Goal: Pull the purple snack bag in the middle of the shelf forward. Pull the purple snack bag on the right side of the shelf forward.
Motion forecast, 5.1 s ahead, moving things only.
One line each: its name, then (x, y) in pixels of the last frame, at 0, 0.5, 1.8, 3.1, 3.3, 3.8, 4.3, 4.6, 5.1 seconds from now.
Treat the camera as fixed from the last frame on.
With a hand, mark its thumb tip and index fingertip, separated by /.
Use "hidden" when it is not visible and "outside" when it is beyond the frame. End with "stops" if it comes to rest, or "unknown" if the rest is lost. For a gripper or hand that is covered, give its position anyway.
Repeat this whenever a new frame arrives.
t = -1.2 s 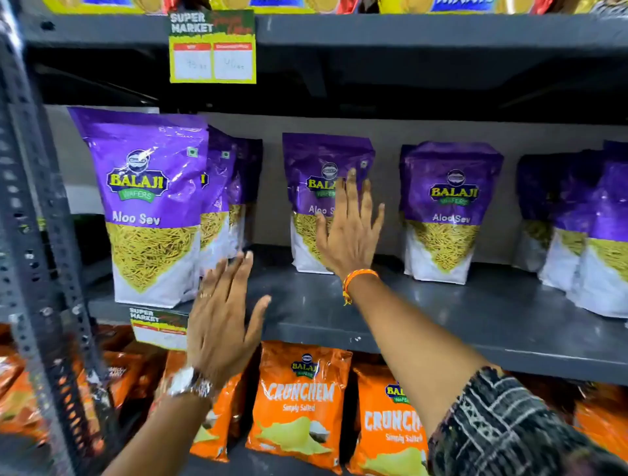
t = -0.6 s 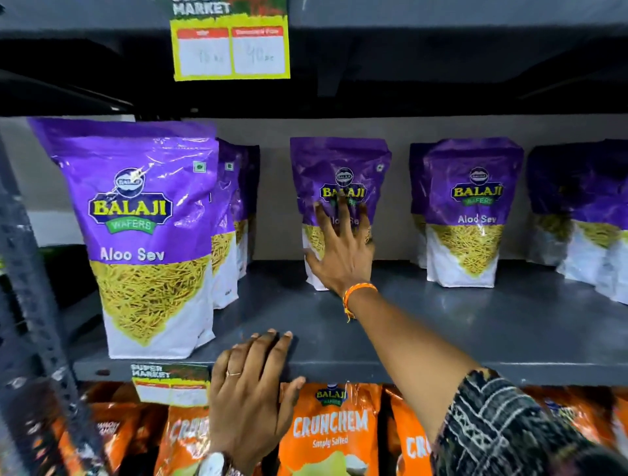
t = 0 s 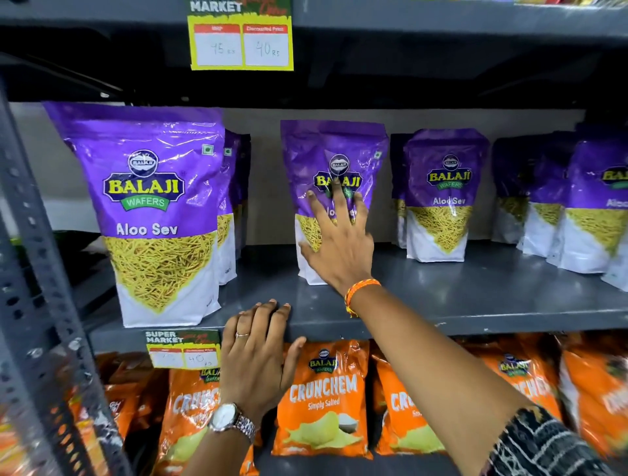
purple Aloo Sev snack bag: (334, 200) (346, 207) stops
purple Aloo Sev snack bag: (444, 194) (444, 194) (444, 194) (444, 194) (445, 193) (441, 195) (445, 195) (459, 198) (491, 204)
left hand: (298, 334)/(280, 311) (298, 335)/(278, 311) (298, 336)/(278, 311) (440, 327)/(418, 287) (439, 326)/(411, 296) (439, 324)/(407, 304) (439, 325)/(407, 302) (439, 328)/(407, 303) (441, 330)/(409, 305)
right hand: (302, 242)/(314, 191) (308, 265)/(322, 201) (303, 265)/(322, 207) (429, 211)/(447, 179) (418, 216)/(432, 184) (415, 223)/(429, 187) (428, 226)/(433, 194) (442, 232)/(448, 193) (475, 244)/(482, 200)

